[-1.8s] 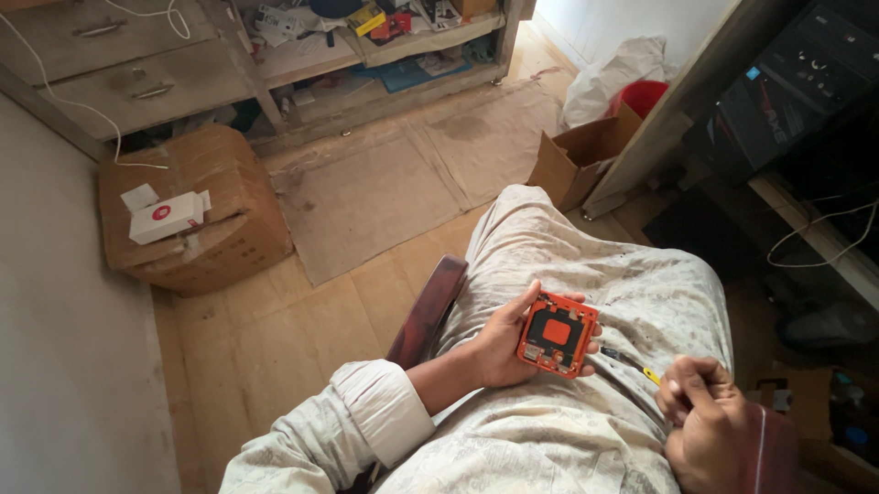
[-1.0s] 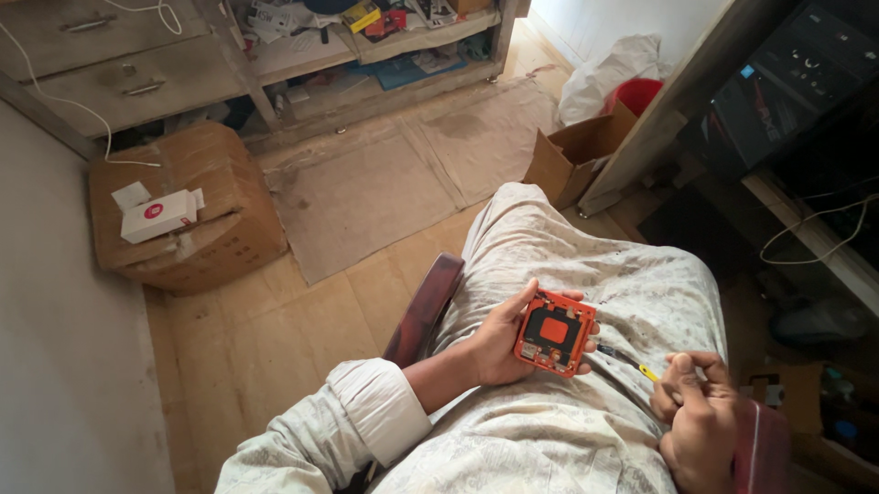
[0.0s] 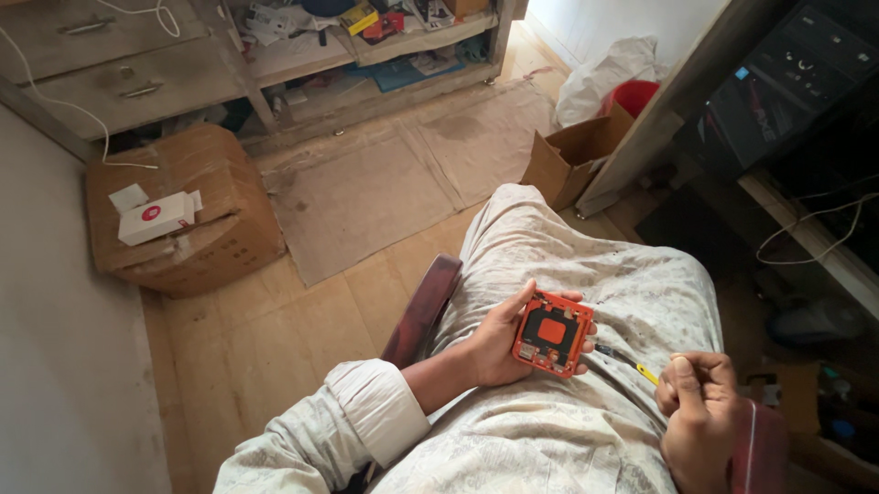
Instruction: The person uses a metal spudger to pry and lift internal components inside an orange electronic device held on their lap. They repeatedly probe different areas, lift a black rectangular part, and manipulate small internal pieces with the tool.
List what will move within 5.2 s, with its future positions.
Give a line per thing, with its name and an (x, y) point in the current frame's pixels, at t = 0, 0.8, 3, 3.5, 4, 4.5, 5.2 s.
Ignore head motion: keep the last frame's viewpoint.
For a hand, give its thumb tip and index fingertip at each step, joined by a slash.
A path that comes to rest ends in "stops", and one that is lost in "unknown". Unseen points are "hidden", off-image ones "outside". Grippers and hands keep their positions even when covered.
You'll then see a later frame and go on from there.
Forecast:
orange electronic device: (552, 333) (553, 331) (556, 331) (559, 332) (556, 327) (548, 319) (573, 331)
thin metal spudger: hidden hidden hidden hidden hidden (606, 422) (649, 361)
left hand: (528, 276)/(581, 295) (529, 275)/(581, 293) (533, 275)/(591, 294) (535, 276)/(591, 294) (530, 273)/(589, 293) (519, 266)/(587, 290) (534, 275)/(613, 288)
right hand: (680, 361)/(680, 360) (681, 365)/(667, 388) outside outside outside (631, 416)/(584, 423) (652, 396)/(659, 363)

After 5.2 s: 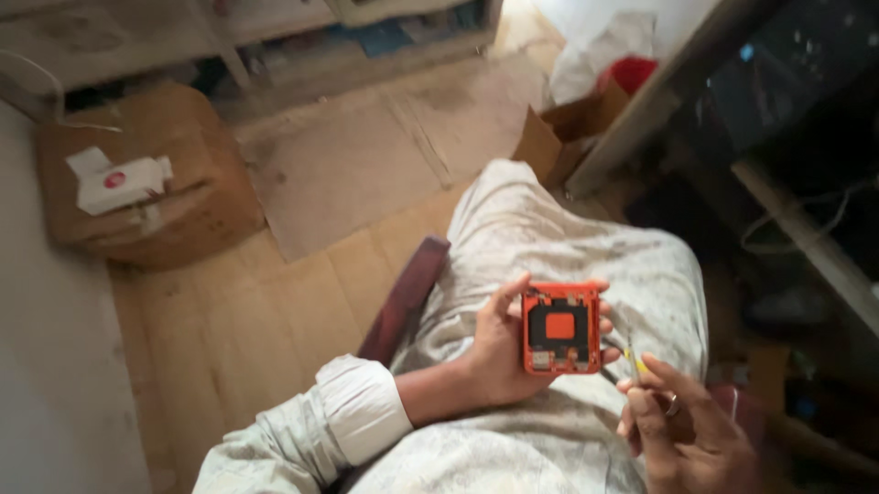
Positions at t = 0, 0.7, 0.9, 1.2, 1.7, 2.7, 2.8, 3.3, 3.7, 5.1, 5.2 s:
orange electronic device: (560, 328) (575, 351) (579, 354) (581, 354) (580, 351) (583, 352) (585, 351) (585, 352) (584, 354) (580, 364) (581, 365)
thin metal spudger: (633, 360) (583, 339) (584, 338) (581, 339) (578, 339) (585, 346) (590, 347) (591, 347) (591, 349) (581, 350) (582, 347)
left hand: (523, 270)/(602, 285) (544, 283)/(620, 317) (548, 283)/(624, 321) (551, 284)/(626, 319) (550, 286)/(624, 314) (556, 292)/(624, 314) (558, 293)/(626, 313) (563, 294)/(628, 317) (561, 292)/(628, 318) (555, 297)/(626, 330) (556, 299)/(625, 332)
right hand: (634, 395)/(643, 362) (599, 378)/(601, 354) (598, 375)/(598, 348) (597, 375)/(596, 351) (588, 375)/(589, 350) (595, 374)/(593, 345) (594, 376)/(598, 348) (600, 374)/(606, 346) (598, 375)/(605, 350) (593, 376)/(592, 353) (595, 375)/(593, 352)

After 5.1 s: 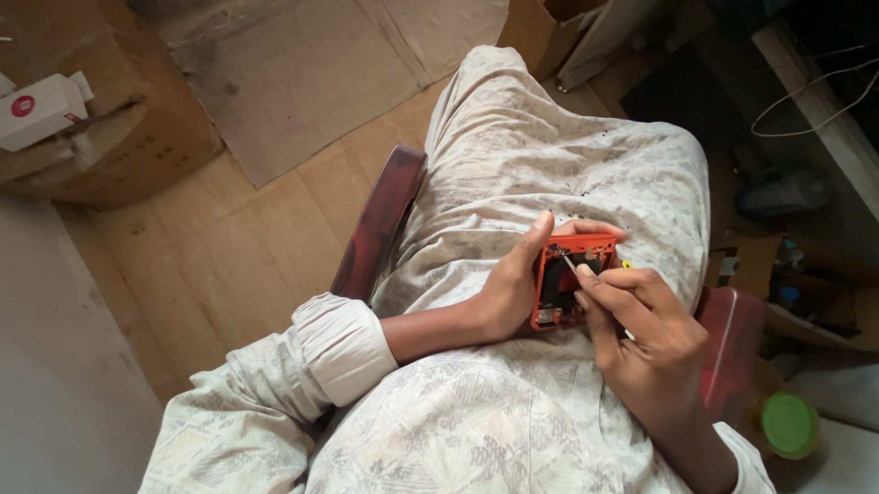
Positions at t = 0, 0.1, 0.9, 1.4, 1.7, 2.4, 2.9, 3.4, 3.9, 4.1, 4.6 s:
orange electronic device: (569, 280) (569, 281) (572, 288) (572, 292) (575, 291) (575, 290) (579, 292) stops
thin metal spudger: (570, 265) (571, 262) (588, 257) (587, 255) (591, 251) (596, 255) (614, 257) (618, 257) (624, 263) (613, 255) (612, 257)
left hand: (541, 205)/(622, 238) (542, 208)/(621, 241) (566, 206)/(634, 267) (570, 215)/(623, 280) (568, 218)/(619, 282) (570, 215)/(620, 276) (579, 215)/(627, 283) stops
right hand: (582, 292)/(583, 268) (584, 291)/(584, 267) (616, 280)/(607, 255) (617, 286)/(600, 254) (631, 283)/(604, 249) (622, 272)/(616, 253) (631, 274)/(646, 262) (628, 273)/(637, 253) (630, 275)/(638, 256) (635, 268)/(637, 252) (647, 270)/(635, 253)

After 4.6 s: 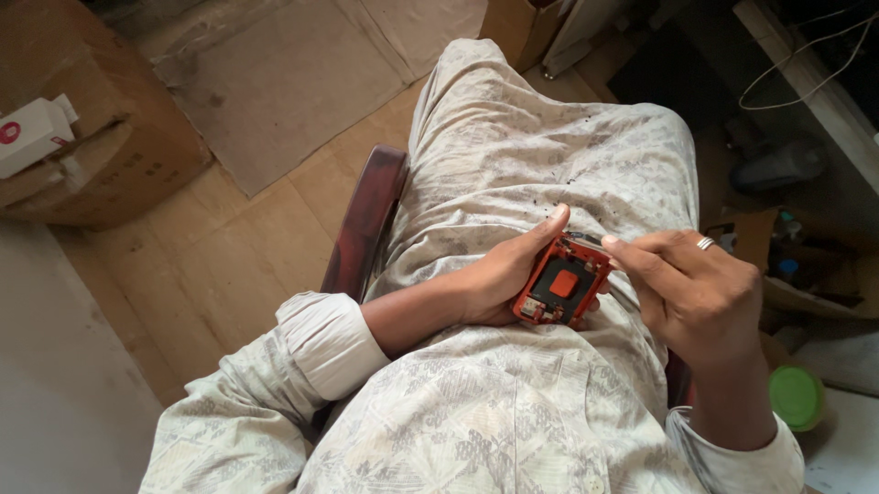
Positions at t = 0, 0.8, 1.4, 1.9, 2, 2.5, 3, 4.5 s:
orange electronic device: (563, 283) (562, 281) (561, 279) (541, 270) (540, 269) (536, 278) stops
left hand: (555, 205)/(609, 266) (555, 204)/(605, 267) (554, 200)/(607, 263) (570, 201)/(599, 272) (577, 200)/(599, 278) (576, 214)/(589, 290) (574, 220)/(579, 292) (569, 219)/(579, 290)
right hand: (624, 254)/(610, 237) (602, 260)/(607, 242) (617, 247)/(606, 232) (614, 243)/(605, 227) (620, 243)/(605, 226) (623, 248)/(604, 238) (624, 247)/(599, 240) (603, 246)/(589, 241)

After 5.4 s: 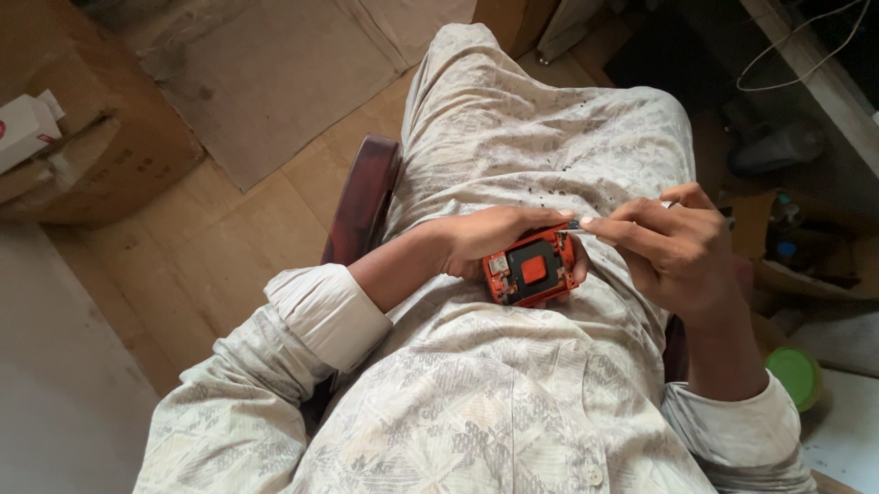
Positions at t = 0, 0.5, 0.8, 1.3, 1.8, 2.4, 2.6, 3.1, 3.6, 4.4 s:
right hand: (604, 229)/(588, 223) (602, 234)/(588, 221) (593, 241)/(594, 222) (597, 237)/(592, 226) (618, 230)/(589, 219) (597, 231)/(595, 224) (607, 232)/(595, 225) (596, 230)/(598, 225) (586, 237)/(590, 222) (598, 234)/(602, 226)

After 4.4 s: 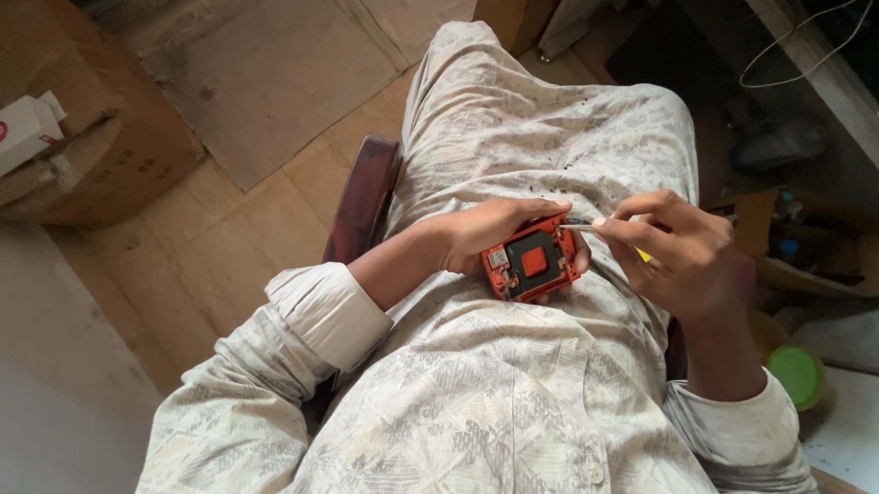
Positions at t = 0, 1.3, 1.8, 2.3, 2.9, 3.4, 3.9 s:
orange electronic device: (532, 261) (529, 270) (531, 259) (523, 243) (531, 231) (528, 219) (525, 218)
thin metal spudger: (578, 225) (575, 236) (586, 220) (587, 203) (590, 215) (571, 214) (563, 218)
left hand: (568, 198)/(579, 274) (570, 209)/(575, 284) (570, 197)/(581, 274) (550, 176)/(576, 246) (533, 145)/(581, 212) (509, 147)/(574, 172) (499, 146)/(564, 173)
right hand: (599, 230)/(602, 222) (608, 244)/(591, 231) (607, 223)/(605, 214) (603, 218)/(607, 198) (601, 225)/(605, 204) (581, 233)/(584, 205) (569, 244)/(573, 211)

